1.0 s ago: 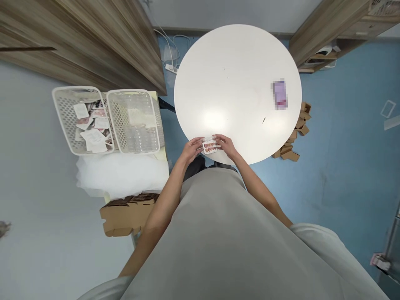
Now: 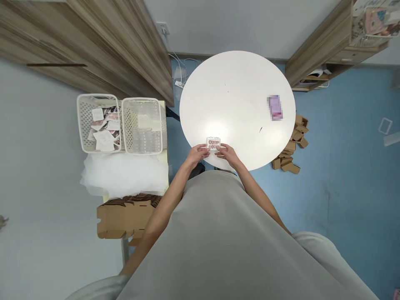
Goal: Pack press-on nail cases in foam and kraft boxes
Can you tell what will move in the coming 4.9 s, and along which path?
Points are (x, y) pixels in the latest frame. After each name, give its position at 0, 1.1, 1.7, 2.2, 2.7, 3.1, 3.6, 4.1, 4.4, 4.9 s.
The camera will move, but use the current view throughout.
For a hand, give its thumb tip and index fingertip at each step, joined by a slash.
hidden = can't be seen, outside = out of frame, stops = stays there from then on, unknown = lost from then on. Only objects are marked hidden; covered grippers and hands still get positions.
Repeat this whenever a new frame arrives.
white foam wrapping sheet: hidden hidden hidden hidden (123, 170) (111, 174) (119, 160) (204, 139) (229, 144) (233, 143)
left hand: (210, 148)/(207, 146) (185, 155)/(185, 153) (143, 175)/(132, 174) (141, 167)/(138, 166) (140, 167)/(139, 167) (126, 173)/(126, 173) (151, 171)/(152, 170) (205, 144)/(203, 143) (224, 146)/(220, 142) (214, 145)/(213, 136)
right hand: (216, 147)/(218, 144) (212, 141)/(214, 139) (171, 156)/(172, 154) (148, 171)/(149, 171) (145, 174)/(147, 173) (139, 173)/(142, 172) (121, 158)/(134, 159) (218, 143)/(213, 143) (240, 150)/(240, 152) (244, 150)/(244, 153)

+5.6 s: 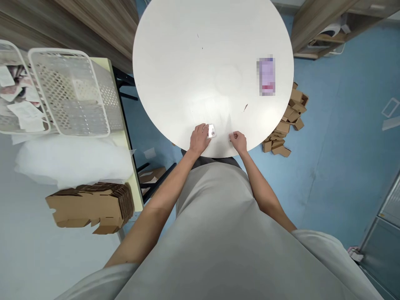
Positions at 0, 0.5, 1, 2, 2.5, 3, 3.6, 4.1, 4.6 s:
white foam wrapping sheet: (217, 126) (208, 118) (203, 123) (209, 125) (209, 123) (206, 124) (206, 121) stops
left hand: (210, 139)/(210, 126) (204, 135)/(203, 132) (202, 135)/(202, 137) (206, 132)/(203, 139) (202, 134)/(202, 137) (203, 136)/(200, 137) (207, 138)/(212, 132) (204, 129)/(203, 126) (199, 126)/(197, 133)
right hand: (230, 134)/(230, 137) (218, 138)/(216, 139) (207, 140)/(208, 139) (211, 132)/(214, 133) (208, 142)/(210, 130) (213, 146)/(205, 134) (218, 144)/(207, 134) (212, 132)/(210, 129) (208, 124)/(213, 120)

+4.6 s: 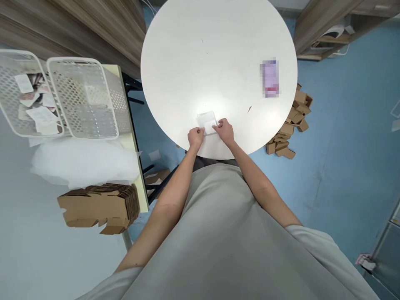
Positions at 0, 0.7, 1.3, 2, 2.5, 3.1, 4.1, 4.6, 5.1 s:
white foam wrapping sheet: (208, 123) (207, 122) (209, 126) (210, 123) (199, 117) (165, 95) stops
brown kraft folding box: hidden hidden hidden hidden hidden hidden (82, 217) (80, 231) hidden
left hand: (203, 128)/(201, 135) (213, 134)/(213, 122) (209, 131)/(208, 127) (206, 126)/(199, 121) (199, 123)/(195, 118) (164, 101)/(163, 95) (162, 192)/(159, 188) (131, 211)/(124, 210) unknown
right hand: (212, 126)/(217, 122) (215, 134)/(209, 125) (212, 130)/(215, 127) (216, 120)/(216, 119) (206, 121)/(209, 124) (173, 102)/(175, 104) (173, 170)/(173, 171) (173, 194)/(174, 195) (185, 203)/(186, 203)

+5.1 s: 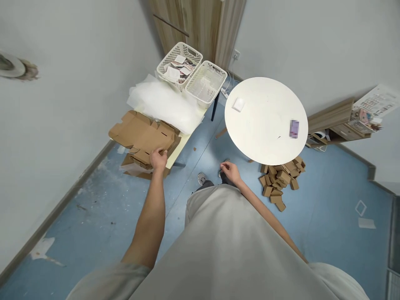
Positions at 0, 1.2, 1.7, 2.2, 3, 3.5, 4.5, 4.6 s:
brown kraft folding box: hidden (223, 93) (265, 119) (260, 122) stops
right hand: (221, 165)/(220, 167) (254, 129)/(249, 133) (277, 136)/(273, 139) unknown

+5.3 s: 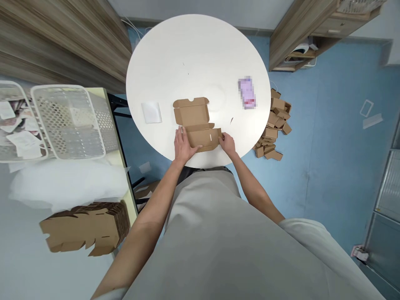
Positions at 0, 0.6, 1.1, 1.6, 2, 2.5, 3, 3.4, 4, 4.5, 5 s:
left hand: (201, 145)/(185, 127) (205, 155)/(199, 129) (203, 153)/(201, 132) (203, 150)/(197, 130) (200, 150)/(197, 129) (196, 146)/(195, 128) (198, 147)/(195, 128) (185, 142)/(176, 131) (180, 142)/(180, 142) (176, 137)/(178, 137) (160, 120)/(151, 114)
right hand: (220, 137)/(218, 136) (220, 136)/(219, 134) (207, 114)/(207, 115) (210, 120)/(209, 124) (218, 138)/(218, 136) (205, 139)/(207, 140) (209, 139)/(208, 139) (209, 138)/(209, 138) (206, 138)/(207, 142) (204, 140)/(204, 144) (200, 142)/(203, 146)

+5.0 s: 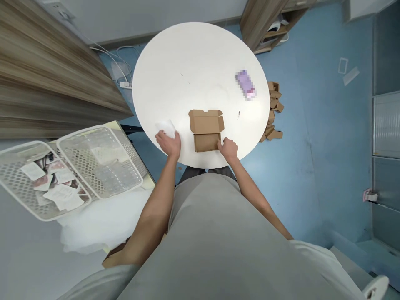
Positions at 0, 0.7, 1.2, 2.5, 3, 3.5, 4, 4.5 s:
white foam wrapping sheet: (166, 129) (186, 136) (208, 140) (210, 143) (210, 143) (210, 143) hidden hidden
brown kraft folding box: (206, 132) (209, 131) (208, 129) (208, 133) (207, 135) (211, 141) (212, 149) (210, 150)
left hand: (177, 133)/(167, 130) (187, 138)/(183, 132) (210, 140)/(203, 137) (197, 131)/(193, 125) (194, 129)/(187, 126) (201, 139)/(193, 130) (206, 163)/(201, 149) (204, 160)/(201, 156)
right hand: (219, 141)/(222, 144) (219, 141)/(218, 137) (213, 137)/(212, 134) (220, 129)/(220, 124) unknown

